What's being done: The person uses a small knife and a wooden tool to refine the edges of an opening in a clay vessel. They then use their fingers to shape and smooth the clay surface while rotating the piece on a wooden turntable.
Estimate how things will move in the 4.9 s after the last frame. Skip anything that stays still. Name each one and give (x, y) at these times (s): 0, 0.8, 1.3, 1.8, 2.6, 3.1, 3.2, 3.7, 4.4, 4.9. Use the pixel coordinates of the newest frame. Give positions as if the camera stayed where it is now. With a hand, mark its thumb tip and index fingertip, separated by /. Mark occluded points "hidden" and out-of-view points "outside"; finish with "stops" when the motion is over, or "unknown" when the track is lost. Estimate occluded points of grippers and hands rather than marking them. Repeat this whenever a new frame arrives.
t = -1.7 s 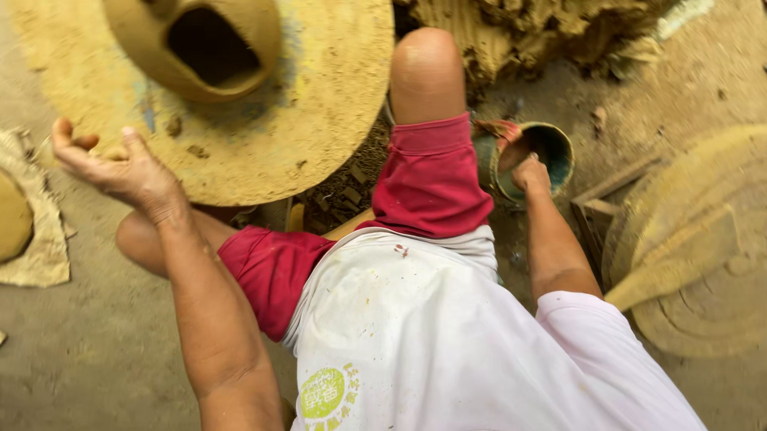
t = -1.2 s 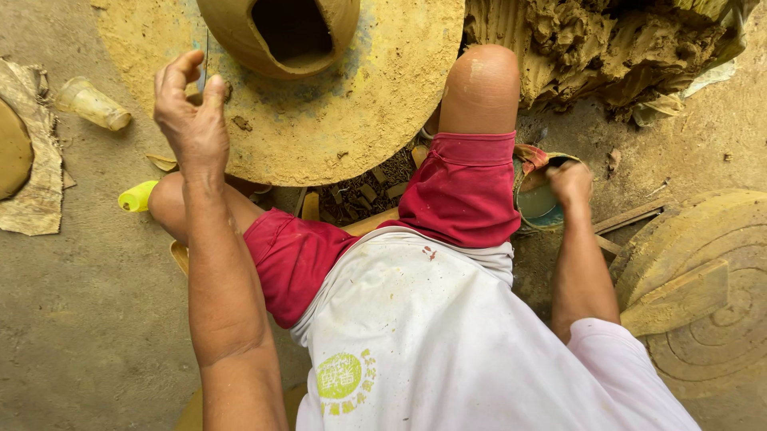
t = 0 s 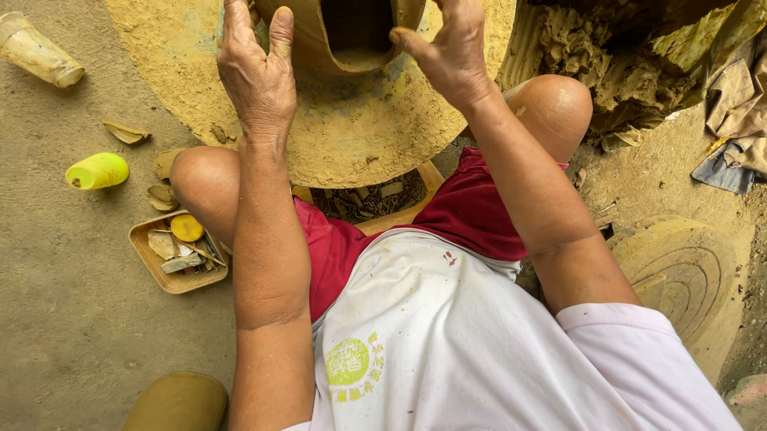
round wooden turntable: (318, 84) (318, 84) (318, 84) (318, 84) (318, 84) (318, 84) (318, 84) (318, 84) (324, 102) (325, 106)
left hand: (288, 14)/outside (296, 13)/outside (297, 12)/outside (295, 17)/outside (323, 67)/outside (327, 71)/outside (327, 74)/outside (271, 74)/outside stops

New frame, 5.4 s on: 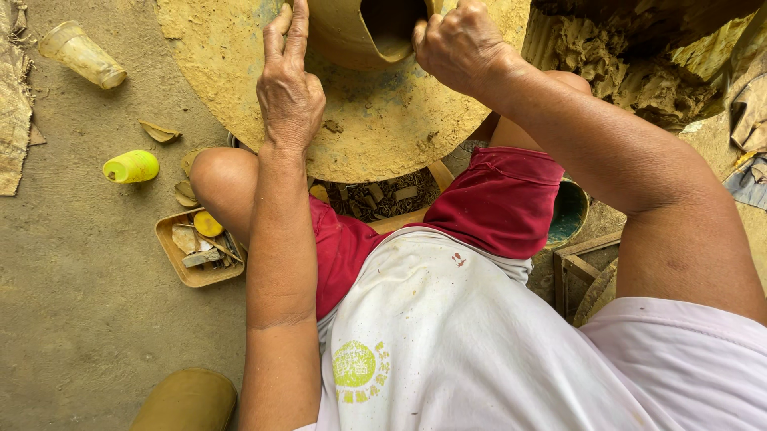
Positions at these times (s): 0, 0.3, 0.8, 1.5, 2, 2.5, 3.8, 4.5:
left hand: (291, 76)/outside (337, 52)/outside (350, 51)/outside (349, 53)/outside (348, 52)/outside (350, 58)/outside (351, 71)/outside (345, 65)/outside
right hand: (437, 41)/(432, 19) (418, 13)/outside (384, 28)/outside (413, 8)/(405, 15) (389, 57)/(378, 14) (392, 103)/(394, 43) outside outside/(434, 0)

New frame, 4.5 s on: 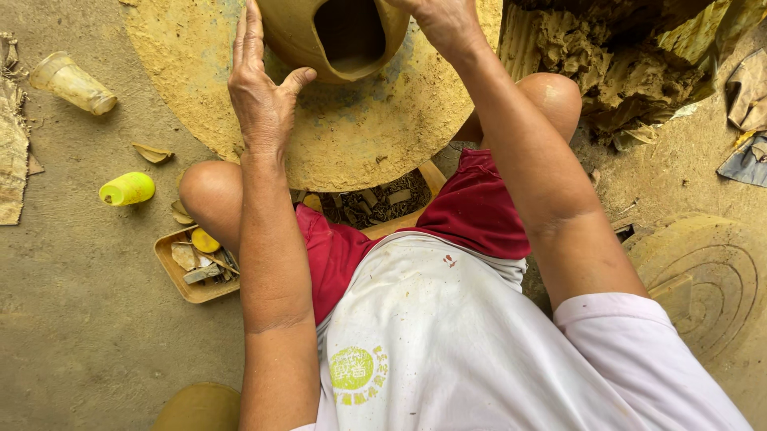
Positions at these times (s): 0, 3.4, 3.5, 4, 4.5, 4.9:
left hand: (317, 74)/(250, 2) (313, 70)/(261, 14) (312, 69)/(260, 15) (316, 69)/(265, 23) (320, 70)/(265, 24) (319, 71)/(262, 14)
right hand: outside/(402, 3) (382, 24)/outside (384, 55)/(414, 11) (354, 114)/(365, 73) (365, 68)/(368, 65) (367, 70)/(363, 50)

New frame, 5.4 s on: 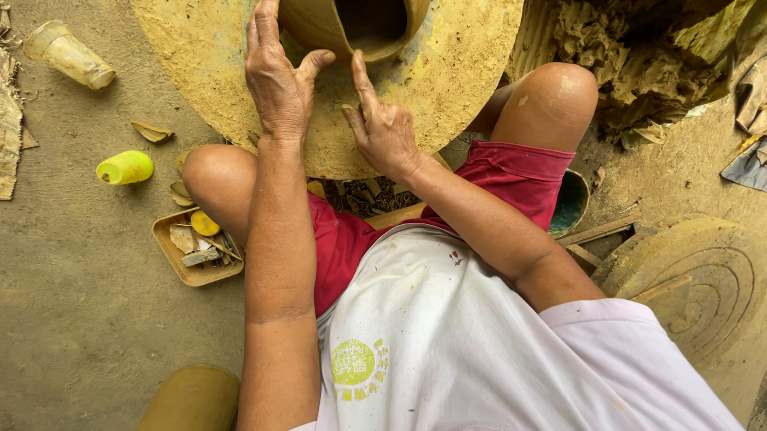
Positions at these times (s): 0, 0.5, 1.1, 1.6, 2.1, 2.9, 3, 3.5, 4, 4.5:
left hand: (335, 55)/outside (336, 53)/outside (336, 55)/outside (334, 62)/outside (264, 112)/(226, 62) (303, 112)/(268, 63) (303, 115)/(272, 69) (298, 115)/(273, 76) (296, 91)/(283, 85) (265, 28)/(263, 15)
right hand: (345, 106)/(365, 64) (441, 40)/(410, 10) (352, 59)/(340, 16) (354, 85)/(348, 42) (496, 48)/(496, 26) (442, 20)/outside (435, 12)/outside (420, 0)/outside (423, 57)/(407, 43) outside

